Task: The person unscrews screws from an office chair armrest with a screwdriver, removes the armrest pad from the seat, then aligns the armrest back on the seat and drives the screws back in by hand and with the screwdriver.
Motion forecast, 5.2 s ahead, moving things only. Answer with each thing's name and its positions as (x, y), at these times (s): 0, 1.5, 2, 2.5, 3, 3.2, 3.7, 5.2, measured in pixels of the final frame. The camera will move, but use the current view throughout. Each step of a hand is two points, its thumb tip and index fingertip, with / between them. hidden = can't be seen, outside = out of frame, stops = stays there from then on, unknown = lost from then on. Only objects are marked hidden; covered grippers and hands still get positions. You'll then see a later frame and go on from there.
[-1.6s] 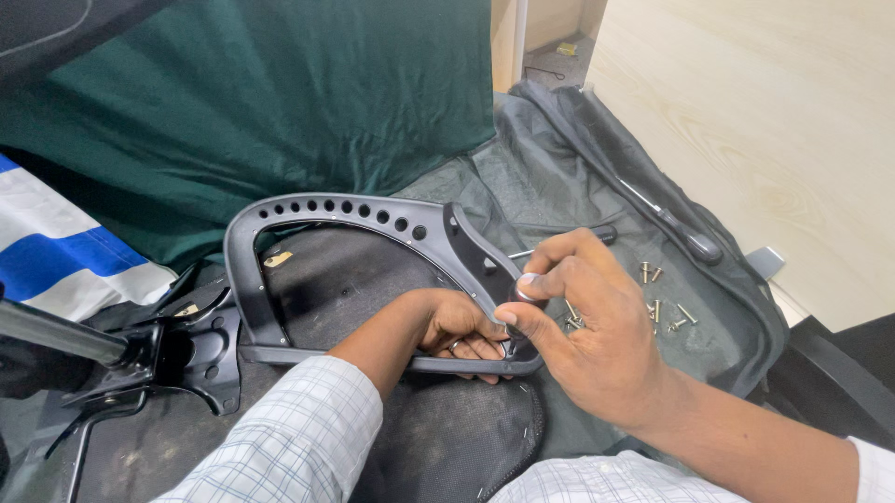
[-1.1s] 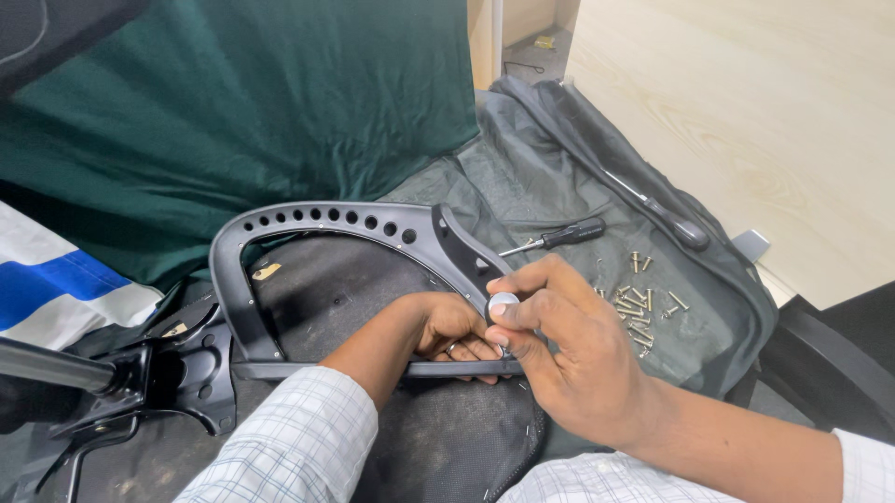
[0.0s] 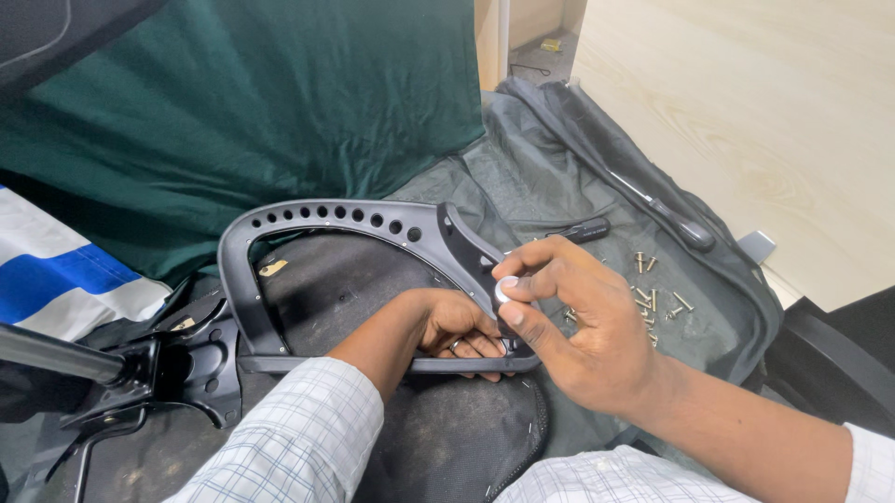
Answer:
red and black screwdriver: (508, 303) (512, 296) (502, 297) (506, 291) (526, 282) (520, 278) (489, 274) (534, 295)
right hand: (503, 318)/(519, 297) (509, 282)/(521, 270) (498, 298)/(509, 284) (506, 274)/(516, 260) (529, 256)/(541, 246) (524, 256)/(535, 245) (484, 273)/(490, 258) (528, 281)/(539, 269)

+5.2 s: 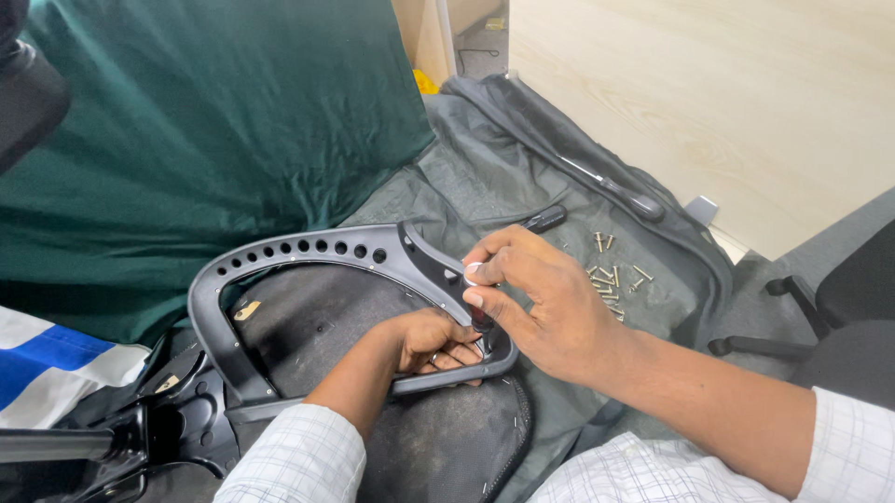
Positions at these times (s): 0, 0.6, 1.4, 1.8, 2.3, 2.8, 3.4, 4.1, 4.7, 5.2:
red and black screwdriver: (480, 307) (475, 277) (473, 276) (474, 273) (477, 280) (507, 266) (504, 280) (501, 288) (485, 305) (456, 325)
right hand: (472, 295)/(481, 282) (464, 287)/(472, 264) (462, 287)/(472, 262) (466, 284)/(473, 261) (477, 273)/(477, 254) (493, 274)/(513, 240) (497, 268)/(522, 240) (512, 273)/(511, 252) (483, 305)/(495, 281) (457, 317)/(457, 304)

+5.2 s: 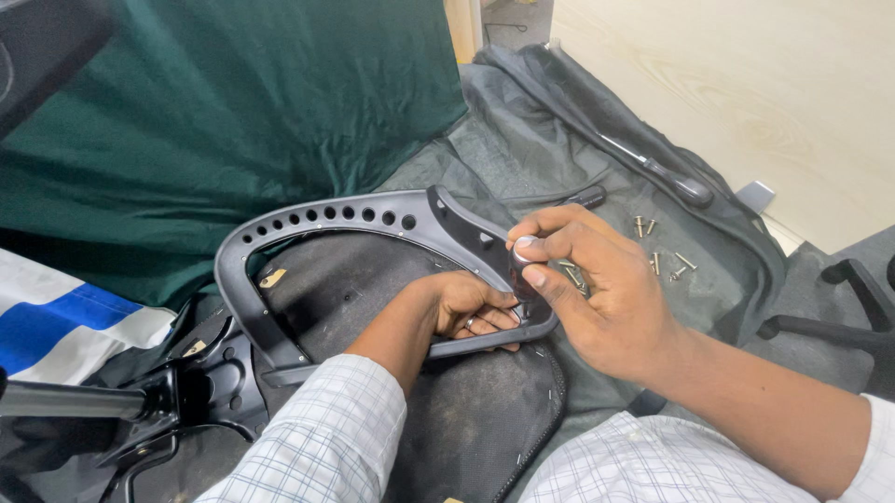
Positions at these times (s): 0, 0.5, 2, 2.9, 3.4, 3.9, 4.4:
red and black screwdriver: (527, 279) (489, 275) (508, 317) (525, 282) (534, 264) (532, 253) (553, 254)
right hand: (529, 271)/(530, 257) (487, 259)/(488, 248) (499, 332)/(505, 304) (531, 263)/(521, 241) (536, 254)/(536, 221) (550, 220)/(537, 199) (571, 225)/(567, 199)

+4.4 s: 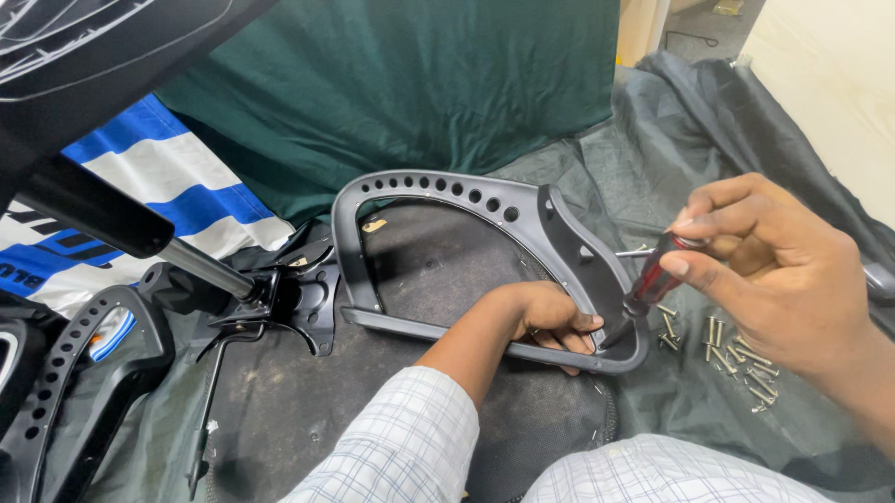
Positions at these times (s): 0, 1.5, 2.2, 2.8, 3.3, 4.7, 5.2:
red and black screwdriver: (649, 286) (607, 292) (629, 287) (653, 287) (661, 282) (627, 290) (631, 286)
right hand: (680, 263)/(684, 235) (639, 285)/(621, 264) (672, 272)/(657, 248) (699, 276)/(681, 246) (702, 282)/(705, 247) (642, 266)/(647, 241) (654, 258)/(650, 237)

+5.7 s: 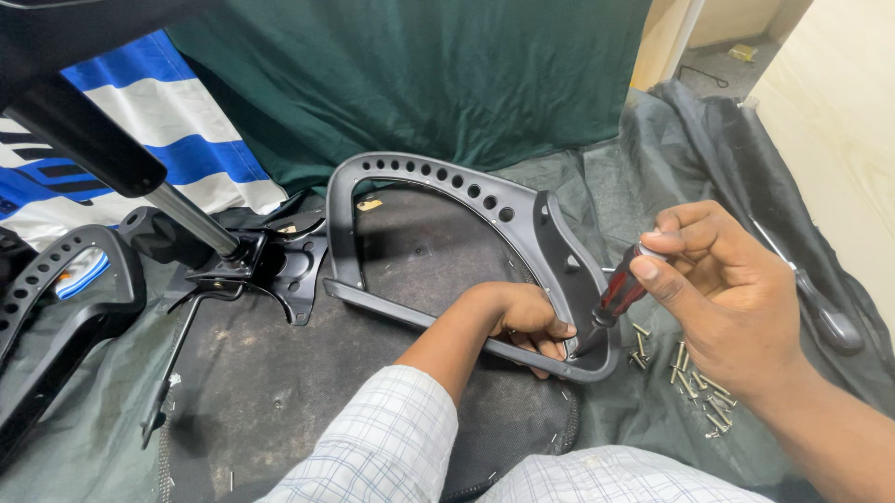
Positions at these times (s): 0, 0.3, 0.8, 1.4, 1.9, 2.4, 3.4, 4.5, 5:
red and black screwdriver: (617, 296) (616, 294) (610, 300) (620, 307) (719, 281) (723, 391) hidden hidden hidden
left hand: (572, 331)/(561, 355) (572, 331)/(561, 354) (569, 328)/(561, 355) (567, 326)/(561, 354) (576, 345)/(558, 354) (582, 352)/(568, 353) (575, 357)/(559, 337) (569, 361)/(565, 345) (565, 373)/(561, 345)
right hand: (644, 270)/(646, 249) (640, 273)/(644, 250) (644, 290)/(639, 263) (647, 289)/(647, 263) (795, 204)/(774, 195) (595, 299)/(595, 290) (589, 342)/(586, 331) (590, 339)/(580, 329) (587, 343)/(577, 329)

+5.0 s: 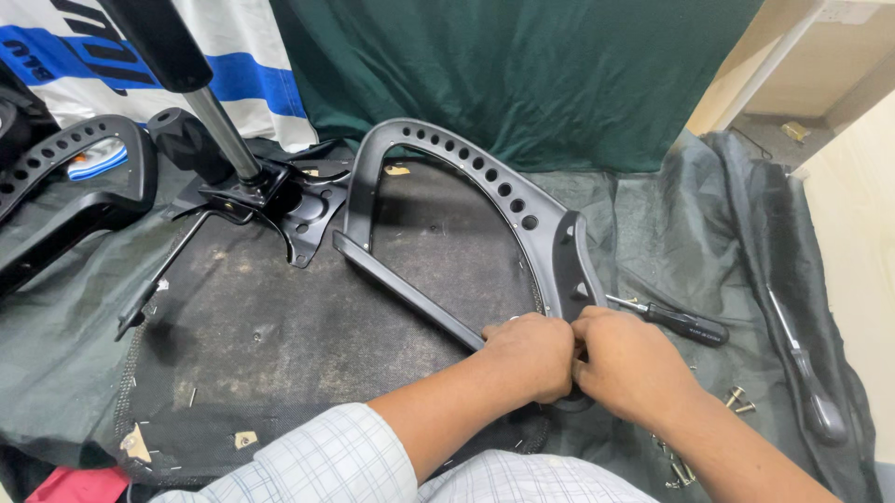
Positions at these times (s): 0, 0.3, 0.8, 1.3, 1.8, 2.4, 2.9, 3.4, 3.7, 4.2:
left hand: (551, 386)/(554, 358) (553, 380)/(554, 357) (552, 378)/(554, 361) (553, 379)/(555, 360) (546, 376)/(544, 364) (560, 381)/(547, 365) (562, 359)/(531, 358) (572, 339)/(565, 338) (568, 335)/(555, 315) (569, 338)/(564, 319)
right hand: (581, 363)/(574, 347) (579, 362)/(578, 350) (579, 361)/(580, 352) (578, 361)/(582, 352) (578, 362)/(583, 358) (577, 358)/(581, 351) (578, 350)/(572, 341) (576, 351)/(573, 327) (579, 352)/(574, 334) (581, 351)/(572, 336)

